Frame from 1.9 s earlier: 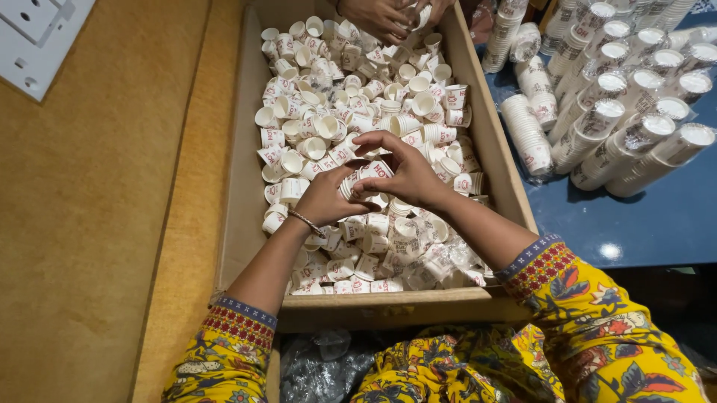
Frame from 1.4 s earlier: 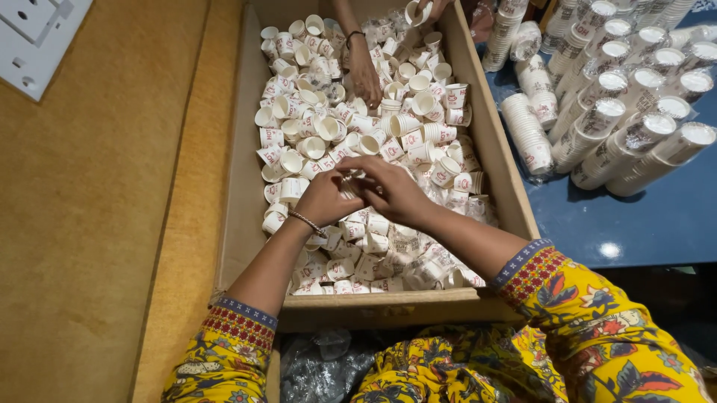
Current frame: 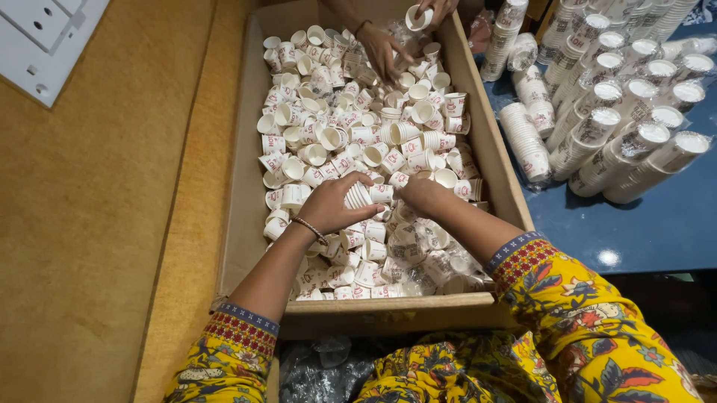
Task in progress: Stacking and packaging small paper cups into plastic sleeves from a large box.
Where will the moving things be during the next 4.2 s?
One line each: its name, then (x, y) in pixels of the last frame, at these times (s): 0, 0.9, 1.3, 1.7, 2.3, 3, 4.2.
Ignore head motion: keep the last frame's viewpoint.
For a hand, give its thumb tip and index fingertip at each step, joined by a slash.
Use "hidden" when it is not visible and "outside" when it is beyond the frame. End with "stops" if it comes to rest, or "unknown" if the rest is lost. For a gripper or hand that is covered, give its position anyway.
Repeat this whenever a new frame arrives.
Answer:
left hand: (380, 212)/(368, 187) (379, 202)/(354, 161) (371, 209)/(364, 194) stops
right hand: (411, 207)/(400, 202) (382, 167)/(371, 149) (362, 193)/(341, 176) (402, 226)/(389, 212) (412, 208)/(400, 192) (411, 201)/(394, 198) (362, 173)/(349, 158)

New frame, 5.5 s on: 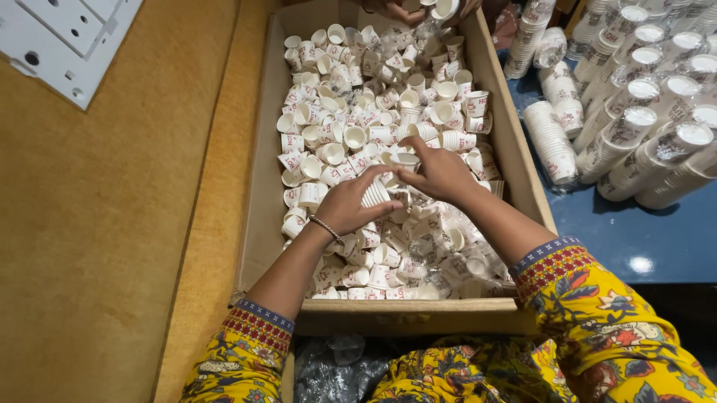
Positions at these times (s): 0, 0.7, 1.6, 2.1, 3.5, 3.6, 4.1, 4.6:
left hand: (399, 207)/(392, 169) (395, 197)/(389, 167) (399, 215)/(389, 187) (394, 192)/(374, 149) (398, 202)/(388, 176) (397, 203)/(387, 176) (392, 190)/(378, 147) (387, 202)/(378, 173)
right hand: (398, 172)/(408, 148) (397, 197)/(397, 182) (410, 189)/(403, 151) (394, 166)/(395, 166) (422, 227)/(416, 224) (421, 216)/(423, 216) (388, 169)/(391, 181) (384, 178)/(388, 168)

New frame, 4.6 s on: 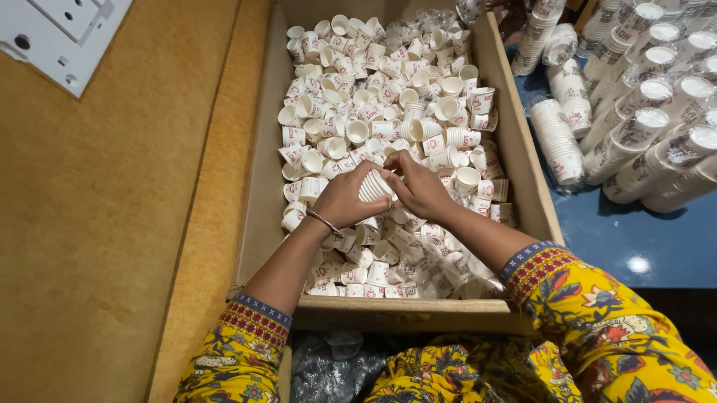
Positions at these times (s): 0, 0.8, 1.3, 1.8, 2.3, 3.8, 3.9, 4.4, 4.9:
stack of nested white paper cups: (374, 187) (373, 193) (369, 180) (376, 187) (378, 183) (383, 215) (381, 215) (370, 185) (369, 183)
left hand: (388, 201)/(379, 172) (396, 203)/(381, 181) (391, 194)/(374, 156) (394, 202)/(382, 167) (393, 202)/(387, 158) (398, 235)/(390, 205) (397, 235)/(389, 205) (391, 195)/(371, 166) (388, 191)/(381, 145)
right hand: (384, 177)/(389, 167) (412, 197)/(410, 182) (388, 171)/(384, 139) (397, 183)/(374, 153) (386, 188)/(379, 144) (433, 245)/(423, 225) (443, 247)/(434, 232) (402, 160)/(407, 159) (398, 161)/(391, 175)

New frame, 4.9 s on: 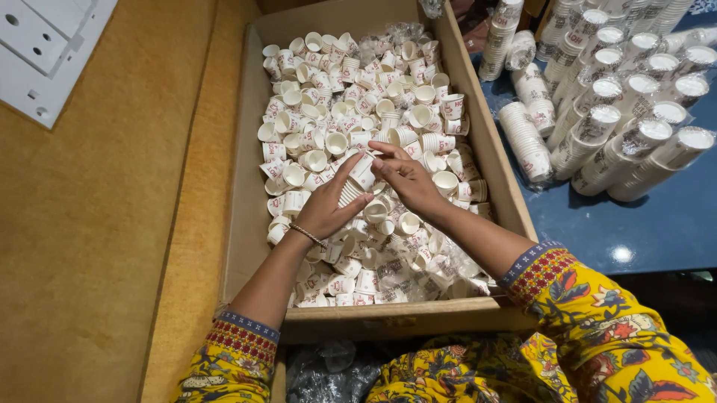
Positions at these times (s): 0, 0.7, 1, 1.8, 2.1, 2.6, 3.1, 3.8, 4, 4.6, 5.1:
stack of nested white paper cups: (352, 190) (368, 210) (367, 213) (368, 216) (368, 217) (365, 204) (362, 194) (369, 208) (370, 209) (368, 201) (367, 203)
left hand: (370, 197)/(360, 152) (382, 221)/(381, 197) (383, 228)/(381, 200) (384, 232)/(383, 203) (382, 233)/(382, 205) (383, 216)/(374, 167) (379, 208)/(373, 170) (384, 227)/(385, 188) (383, 229)/(384, 191) (379, 215)/(372, 177) (381, 217)/(378, 183)
right hand: (378, 167)/(372, 181) (395, 251)/(379, 235) (404, 218)/(396, 203) (400, 243)/(399, 232) (396, 223)/(398, 215) (410, 171)/(405, 162) (387, 171)/(378, 175) (398, 236)/(402, 221) (393, 224)/(389, 198) (380, 175)/(375, 157) (410, 241)/(399, 228)

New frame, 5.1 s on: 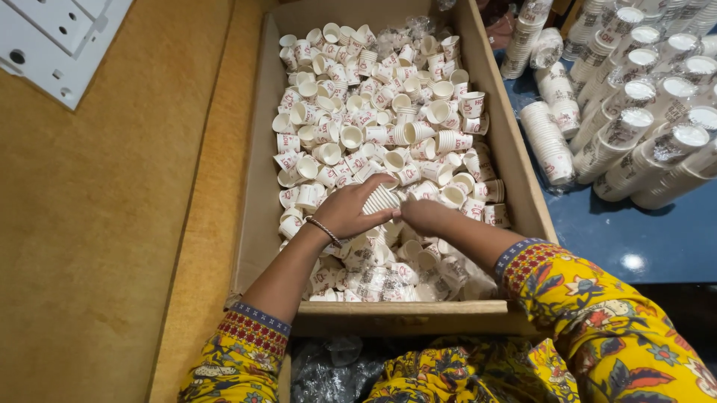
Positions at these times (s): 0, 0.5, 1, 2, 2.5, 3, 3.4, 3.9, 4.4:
left hand: (395, 215)/(393, 180) (385, 211)/(368, 159) (392, 203)/(378, 170) (391, 225)/(388, 198) (392, 210)/(386, 180) (394, 227)/(394, 197) (393, 220)/(391, 182) (388, 199)/(375, 163) (395, 221)/(400, 183)
right hand: (420, 241)/(409, 227) (384, 175)/(376, 155) (424, 208)/(422, 200) (402, 178)/(398, 149) (399, 159)/(393, 147) (404, 226)/(405, 222) (402, 198)/(391, 174) (383, 174)/(369, 160) (404, 249)/(408, 245)

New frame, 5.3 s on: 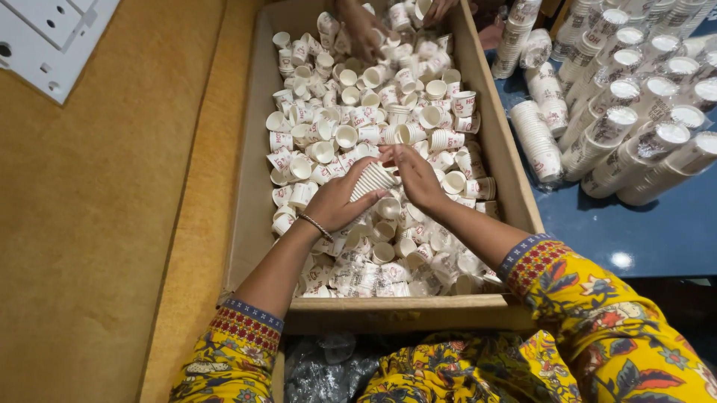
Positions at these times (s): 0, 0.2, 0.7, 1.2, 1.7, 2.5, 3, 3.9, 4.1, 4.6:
stack of nested white paper cups: (373, 182) (377, 191) (382, 203) (380, 201) (374, 190) (367, 199) (379, 193) stops
left hand: (383, 193)/(374, 157) (385, 202)/(380, 167) (388, 218)/(389, 180) (388, 216)/(388, 180) (386, 202)/(377, 168) (382, 215)/(372, 184) (387, 211)/(384, 165) (384, 203)/(379, 157) stops
right hand: (400, 149)/(383, 169) (394, 238)/(393, 218) (407, 222)/(404, 207) (391, 201)/(391, 174) (392, 166)/(404, 142) (376, 174)/(369, 166) (403, 246)/(394, 236) (397, 150)/(384, 136) (384, 217)/(387, 203) (399, 226)/(403, 214)

